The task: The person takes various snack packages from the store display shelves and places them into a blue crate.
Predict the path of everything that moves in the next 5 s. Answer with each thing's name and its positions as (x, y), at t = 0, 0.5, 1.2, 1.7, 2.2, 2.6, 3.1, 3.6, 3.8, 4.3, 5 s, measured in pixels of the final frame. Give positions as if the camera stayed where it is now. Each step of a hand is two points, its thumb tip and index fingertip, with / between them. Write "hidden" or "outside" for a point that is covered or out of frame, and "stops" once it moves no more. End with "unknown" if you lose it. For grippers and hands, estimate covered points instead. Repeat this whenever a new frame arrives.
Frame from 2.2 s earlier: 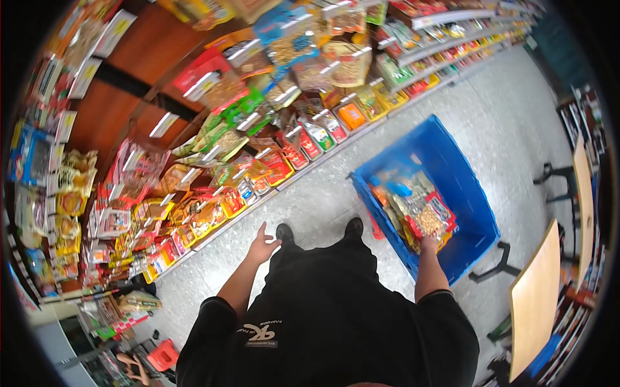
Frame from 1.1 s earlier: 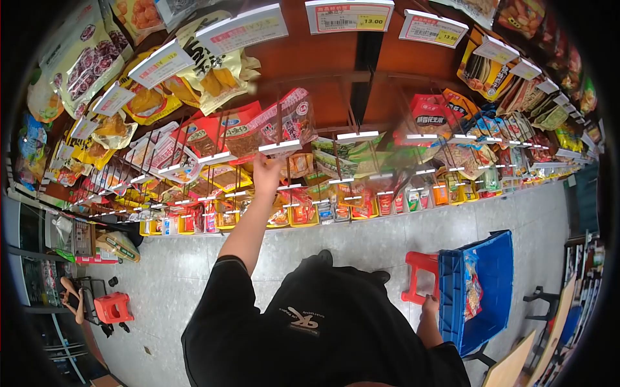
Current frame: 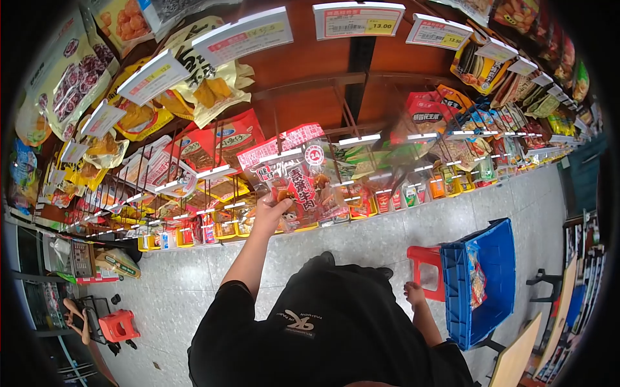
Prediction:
pink and clear snack bags: (294, 177) (337, 216) (431, 238) (486, 253) (486, 295) (481, 292) stops
left hand: (289, 201)/(291, 194) (328, 237)/(330, 229) (448, 247)/(448, 240) (493, 248)/(486, 247) (408, 262)/(397, 262) (416, 265)/(406, 262) (381, 282)/(369, 280) (303, 258)/(299, 257) (272, 238)/(273, 238) (223, 174)/(212, 167) (221, 220)/(218, 206)
right hand: (406, 286)/(405, 284) (408, 293)/(408, 292) (463, 270)/(457, 261) (503, 275)/(501, 270) (501, 298)/(499, 298) (497, 297)/(497, 300) (489, 268)/(490, 268) (438, 256)/(439, 263) (396, 275)/(398, 279) (390, 259)/(390, 260) (346, 221)/(345, 221)

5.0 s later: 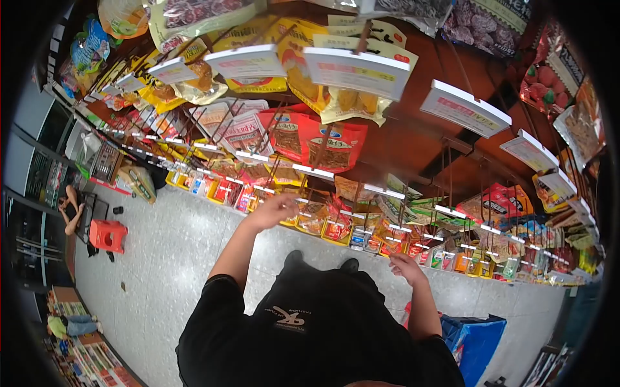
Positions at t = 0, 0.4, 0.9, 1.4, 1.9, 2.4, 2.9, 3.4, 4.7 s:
bunch of cream snack packs with black lettering: (360, 82) (360, 82) (374, 74) (368, 70) (358, 76) (349, 141) (321, 230) (352, 341) (458, 383)
yellow snack packs with red ring: (308, 73) (308, 73) (308, 73) (308, 73) (308, 73) (308, 73) (309, 63) (298, 96) (400, 283)
left hand: (295, 210)/(296, 195) (196, 201)/(223, 179) (113, 177)/(150, 148) (131, 189)/(171, 168) (193, 213)/(227, 205) (234, 96)/(240, 72) (285, 42)/(288, 37) (276, 66)/(292, 53) (420, 293)/(422, 286)
right hand: (393, 260)/(391, 259) (372, 212)/(368, 160) (388, 107)/(410, 93) (379, 78)/(379, 72) (374, 63)/(374, 56) (355, 96)/(358, 75) (335, 212)/(348, 179) (367, 330)/(356, 323) (453, 384)/(455, 376)

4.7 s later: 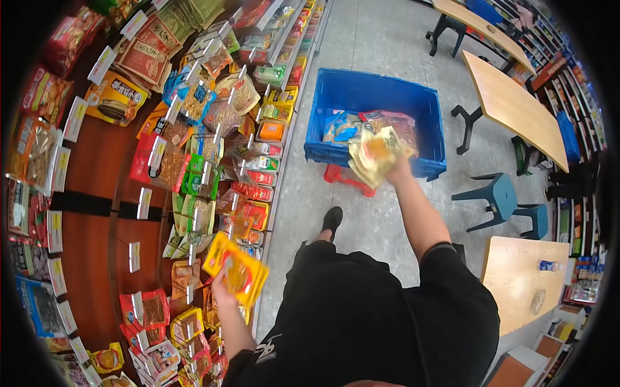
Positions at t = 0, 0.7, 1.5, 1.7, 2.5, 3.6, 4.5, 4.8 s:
bunch of cream snack packs with black lettering: (379, 156) (376, 131) (363, 117) stops
yellow snack packs with red ring: (235, 269) (296, 187) (353, 141) stops
yellow snack pack with red ring: (107, 358) (107, 358) (107, 358) (107, 358) (107, 358) (120, 367) (127, 378) outside
left hand: (223, 268)/(225, 258) (281, 168)/(288, 165) (256, 279)/(262, 279) (257, 287)/(263, 287) outside outside outside outside
right hand: (392, 149)/(382, 147) (384, 128)/(372, 130) (364, 207)/(364, 208) (358, 208)/(357, 209) (186, 371)/(182, 363) outside outside outside

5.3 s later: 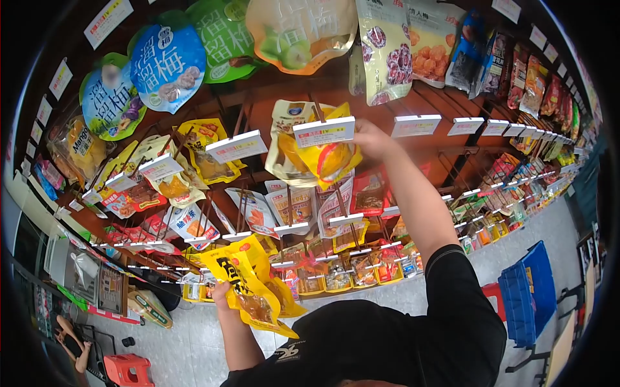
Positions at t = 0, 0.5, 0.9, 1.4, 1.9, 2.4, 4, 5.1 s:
yellow snack pack with red ring: (327, 150) (332, 164) (344, 174) (340, 174) (514, 297) (522, 306) (528, 294) (518, 279)
yellow snack packs with black lettering: (252, 285) hidden hidden hidden (421, 261) (468, 287) (483, 302) (515, 281)
cream snack pack with clear window: (291, 145) (292, 149) (295, 172) (291, 172) (513, 284) (522, 288) hidden hidden
right hand: (339, 140)/(331, 136) (347, 147)/(340, 146) (366, 152)/(354, 149) (370, 153)/(358, 148) (536, 293)/(531, 284) (542, 307)/(540, 301) unknown

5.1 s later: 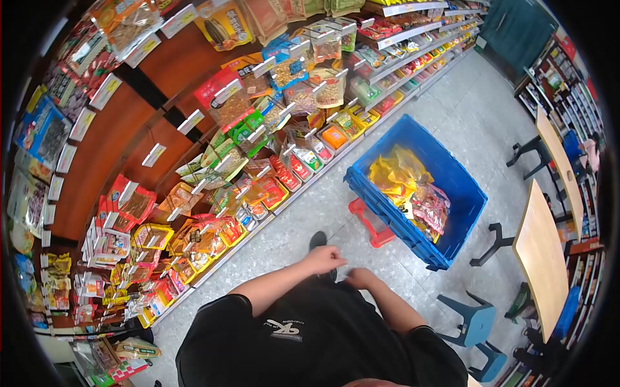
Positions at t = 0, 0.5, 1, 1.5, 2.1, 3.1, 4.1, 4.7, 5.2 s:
orange sunflower seed bag: (225, 26) (225, 26) (225, 26) (225, 26) (225, 23) (228, 30) (328, 71) (419, 131) (409, 92)
left hand: (346, 262)/(337, 261) (336, 270)/(326, 269) (232, 239)/(226, 236) (201, 129)/(201, 120) (220, 18)/(208, 21) (213, 24)/(217, 23) (307, 64)/(310, 64) (328, 107)/(332, 110) (317, 102)/(321, 104)
right hand: (346, 279)/(350, 280) (321, 280)/(320, 276) (227, 253)/(228, 245) (251, 158)/(250, 151) (308, 96)/(304, 92) (307, 89)/(302, 87) (337, 76)/(334, 72) (406, 130)/(402, 123) (390, 86)/(389, 90)

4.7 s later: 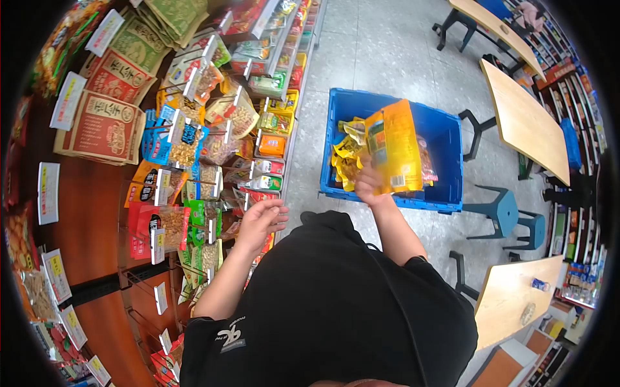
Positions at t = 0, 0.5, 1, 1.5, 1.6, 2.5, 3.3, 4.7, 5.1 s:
orange sunflower seed bag: (392, 148) (369, 127) (367, 122) (360, 126) (383, 134) (390, 146) stops
left hand: (276, 209)/(280, 202) (258, 209)/(263, 204) (257, 205)/(261, 199) (258, 205)/(262, 199) (256, 205)/(260, 199) (192, 206)/(190, 194) (72, 148)/(58, 157) (63, 143)/(54, 148) (78, 172)/(56, 178)
right hand: (378, 160)/(372, 159) (341, 142)/(343, 149) (341, 135)/(344, 145) (374, 130)/(368, 133) (390, 135)/(391, 137) (334, 156)/(334, 155) (344, 165)/(343, 166) (363, 165)/(362, 165) (243, 131)/(242, 115)

